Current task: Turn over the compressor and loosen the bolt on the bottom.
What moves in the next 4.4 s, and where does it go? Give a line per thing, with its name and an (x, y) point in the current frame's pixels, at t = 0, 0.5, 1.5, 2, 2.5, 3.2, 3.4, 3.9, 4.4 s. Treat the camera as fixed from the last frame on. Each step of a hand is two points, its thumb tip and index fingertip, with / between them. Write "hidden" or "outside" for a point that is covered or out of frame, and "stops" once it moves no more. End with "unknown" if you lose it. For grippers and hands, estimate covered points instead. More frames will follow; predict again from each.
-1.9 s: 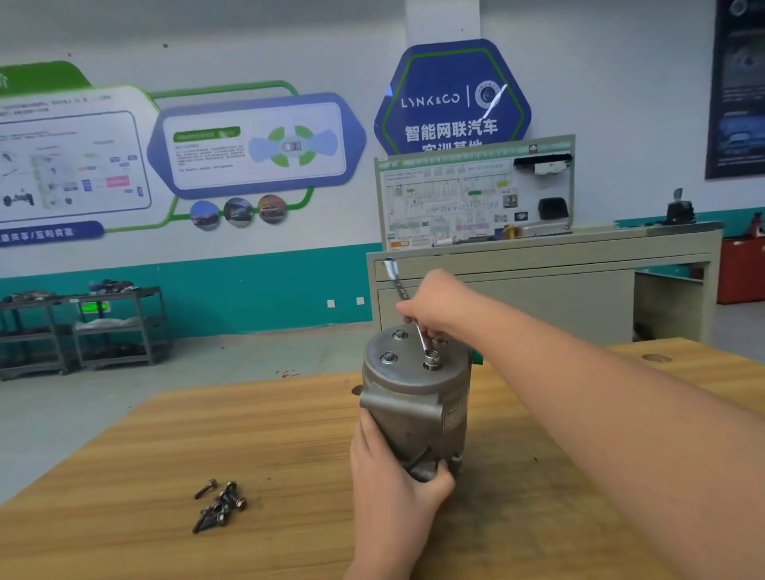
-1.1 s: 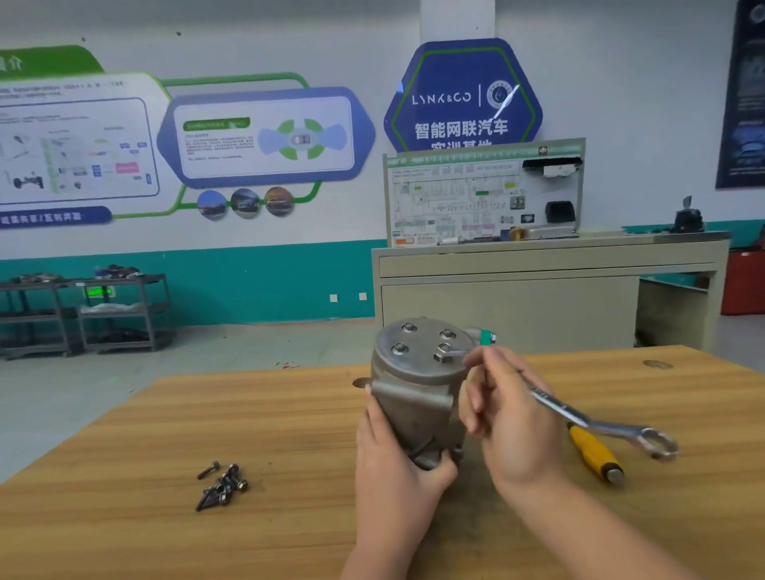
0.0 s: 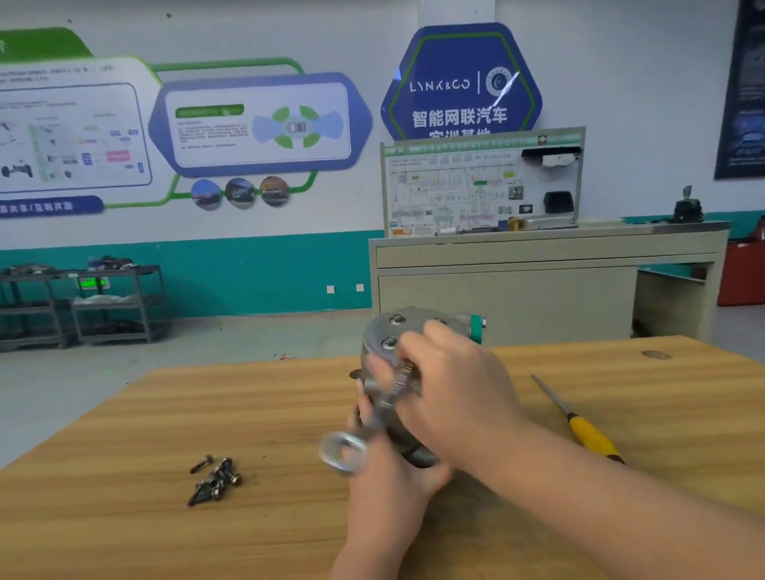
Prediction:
silver offset ring wrench: (392, 395) (558, 338) (343, 388) (570, 351) (401, 291) (442, 419) (539, 408) (564, 327) (484, 350)
steel flange bolt: (441, 345) (444, 344) (443, 343) (443, 342) (425, 341) (431, 326) (446, 329) (317, 368) (249, 389)
left hand: (467, 437)/(365, 373) (461, 458)/(358, 381) (449, 454)/(366, 387) (463, 456)/(356, 379) (456, 457)/(351, 387) (422, 421)/(326, 371) (411, 366)/(416, 316) (436, 333)/(435, 324) (251, 368)/(248, 377)
right hand: (368, 354)/(404, 376) (485, 318)/(472, 316) (335, 370)/(368, 370) (507, 327)/(487, 326) (390, 291)/(399, 301) (393, 365)/(415, 393) (465, 348)/(439, 361) (518, 274)/(491, 282) (440, 333)/(457, 333)

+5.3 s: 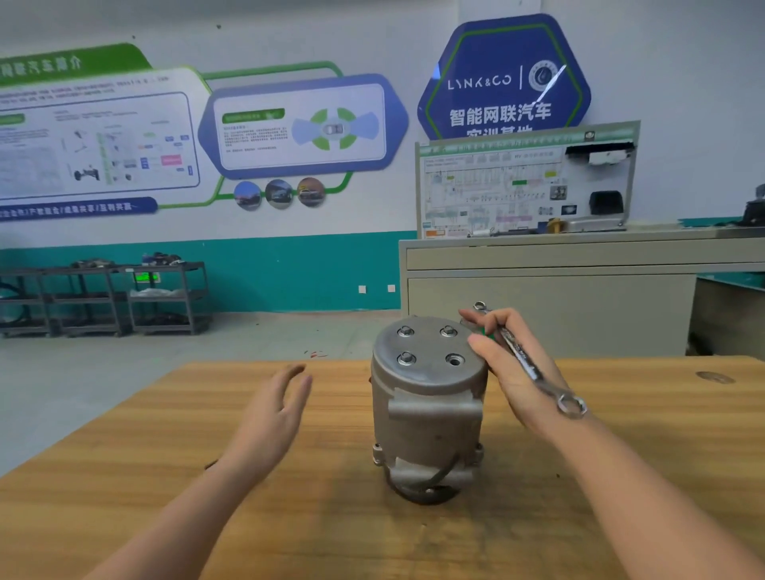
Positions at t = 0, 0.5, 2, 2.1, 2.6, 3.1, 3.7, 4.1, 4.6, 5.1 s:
gray metal compressor: (428, 409) (438, 410) (441, 411) (439, 413) (438, 408) (433, 410) (444, 409) (443, 406) (433, 410) (444, 407)
silver offset ring wrench: (524, 358) (586, 339) (610, 370) (604, 364) (444, 300) (416, 371) (529, 313) (445, 302) (580, 415) (506, 306)
steel flange bolt: (406, 359) (406, 359) (482, 348) (481, 351) (468, 354) (473, 353) (480, 352) (484, 354) (463, 353) (492, 348)
left hand: (309, 375)/(304, 359) (433, 330)/(422, 300) (446, 335)/(446, 329) (443, 337)/(450, 329) (415, 330)/(421, 289) (414, 327)/(420, 311) (406, 318)/(398, 309) (430, 422)/(389, 368) (445, 457)/(374, 373) (443, 446)/(374, 367)
right hand: (463, 344)/(475, 338) (521, 294)/(488, 336) (541, 352)/(528, 346) (537, 348)/(531, 344) (429, 300)/(443, 305) (420, 336)/(439, 353) (492, 310)/(507, 321) (426, 298)/(445, 315) (495, 362)/(488, 391) (490, 308)/(489, 316)

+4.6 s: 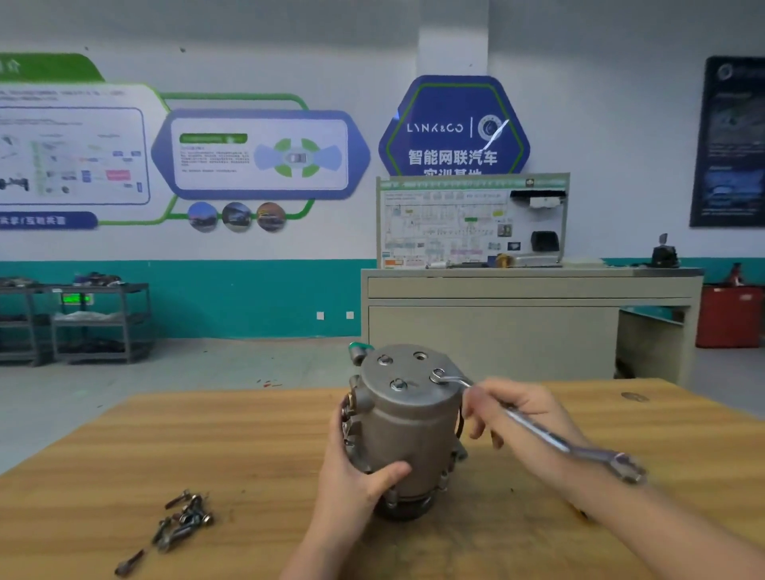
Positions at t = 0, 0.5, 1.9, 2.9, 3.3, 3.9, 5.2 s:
silver offset ring wrench: (532, 426) (467, 335) (458, 333) (541, 406) (422, 328) (398, 433) (387, 422)
steel flange bolt: (438, 377) (456, 373) (442, 377) (434, 375) (436, 377) hidden hidden
left hand: (418, 474)/(352, 398) (416, 464)/(350, 393) (353, 426)/(337, 396) (352, 430)/(345, 399) (355, 429)/(338, 398) (346, 417)/(347, 403) (411, 456)/(368, 405)
right hand: (465, 384)/(457, 409) (454, 338)/(453, 344) (442, 320)/(448, 332) (492, 370)/(465, 382) (417, 326)/(415, 338) (361, 404)/(387, 414) (356, 404)/(395, 413)

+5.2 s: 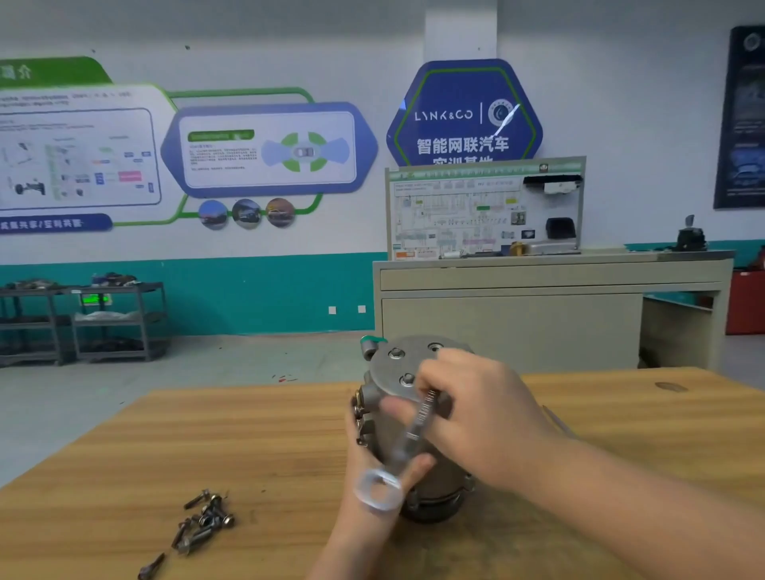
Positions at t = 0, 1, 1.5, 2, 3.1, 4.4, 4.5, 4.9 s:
gray metal compressor: (422, 428) (437, 424) (432, 427) (443, 426) (434, 427) stops
silver offset ring wrench: (421, 419) (420, 315) (593, 421) (483, 318) (548, 336) (486, 319) (474, 314) (454, 302)
steel flange bolt: hidden (473, 367) (474, 366) (481, 363) (470, 365) (475, 365) (472, 366) (440, 360)
left hand: (443, 454)/(393, 399) (440, 461)/(405, 421) (431, 462)/(401, 430) (445, 454)/(408, 415) (426, 460)/(399, 424) (423, 441)/(372, 397) (394, 415)/(336, 376) (461, 347)/(451, 346)
right hand: (386, 400)/(428, 409) (409, 317)/(420, 324) (521, 349)/(508, 406) (462, 307)/(473, 327) (506, 334)/(510, 345) (467, 311)/(470, 325) (457, 308)/(459, 324) (442, 297)/(443, 310)

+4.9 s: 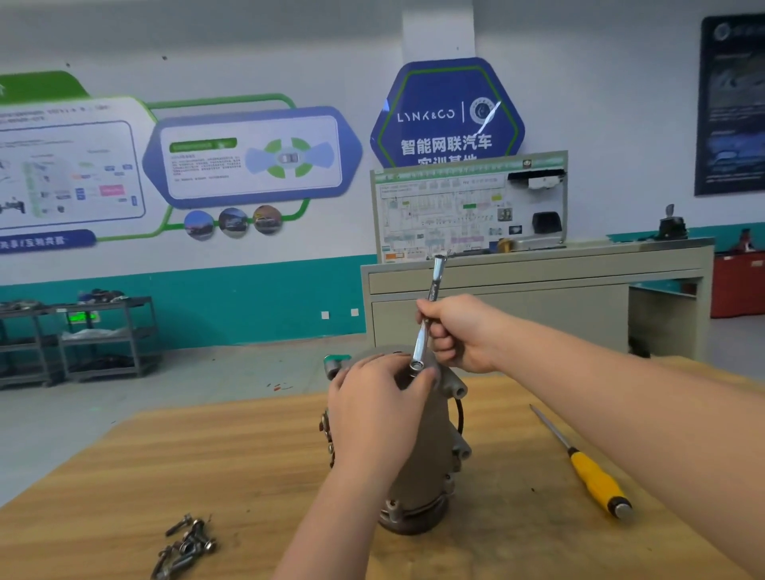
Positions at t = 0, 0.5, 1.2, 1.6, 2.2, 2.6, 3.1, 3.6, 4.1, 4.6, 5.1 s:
gray metal compressor: (409, 439) (408, 441) (385, 442) (380, 440) (409, 439) (412, 439) (425, 435) (413, 439) (397, 439) (408, 437) (397, 439)
silver offset ring wrench: (428, 311) (441, 298) (510, 383) (472, 380) (565, 400) (536, 364) (455, 328) (354, 402) (522, 376) (395, 335) (420, 487)
steel flange bolt: (414, 372) (359, 315) hidden hidden hidden hidden hidden hidden hidden hidden hidden
steel flange bolt: (396, 397) (396, 397) (380, 399) (366, 386) (438, 383) (445, 387) (458, 373) (435, 382) (401, 395) (419, 393) (368, 408)
left hand: (434, 358)/(425, 356) (371, 307)/(378, 327) (203, 509)/(202, 523) (320, 384)/(310, 367) (399, 412)/(350, 356) (389, 403)/(376, 355) (404, 429)/(377, 377) (358, 423)/(378, 403) (424, 476)/(330, 404) (418, 471)/(356, 407) (409, 465)/(352, 409)
right hand: (416, 306)/(416, 320) (416, 279)/(421, 286) (432, 356)/(461, 389) (402, 348)/(416, 384) (533, 345)/(508, 372) (490, 345)/(495, 362) (434, 328)/(453, 335) (352, 406)/(371, 400) (471, 357)/(456, 372) (365, 326)/(395, 342) (350, 462)/(396, 453)

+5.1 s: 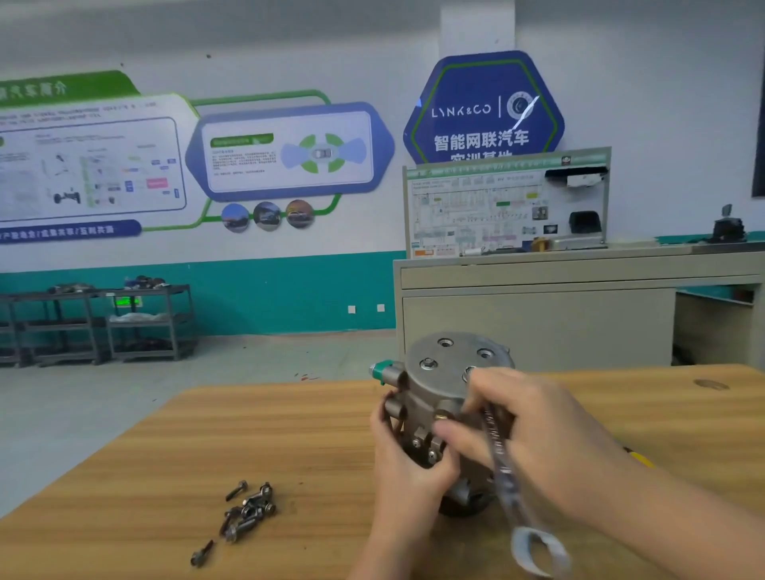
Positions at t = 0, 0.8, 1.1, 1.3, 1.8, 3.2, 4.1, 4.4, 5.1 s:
gray metal compressor: (454, 422) (469, 421) (458, 425) (457, 422) (463, 421) (477, 410) (470, 413) (481, 408) (477, 408)
silver offset ring wrench: (501, 460) (439, 323) (394, 401) (542, 459) (561, 337) (569, 332) (567, 420) (637, 366) (457, 314)
steel flange bolt: (469, 375) (491, 372) (484, 373) (476, 373) (479, 374) (501, 370) (512, 364) (523, 361) (507, 370)
left hand: (469, 447)/(410, 391) (483, 449)/(420, 388) (472, 447)/(422, 396) (465, 446)/(409, 394) (476, 450)/(410, 391) (507, 473)/(435, 401) (507, 474)/(422, 395) (517, 475)/(435, 392) (519, 478)/(429, 394)
right hand: (431, 432)/(473, 428) (418, 316)/(442, 332) (384, 398)/(420, 391) (467, 429)/(480, 439) (528, 335)/(530, 349) (547, 318)/(542, 349) (535, 430)/(519, 397) (586, 369)/(545, 366) (464, 337)/(467, 333)

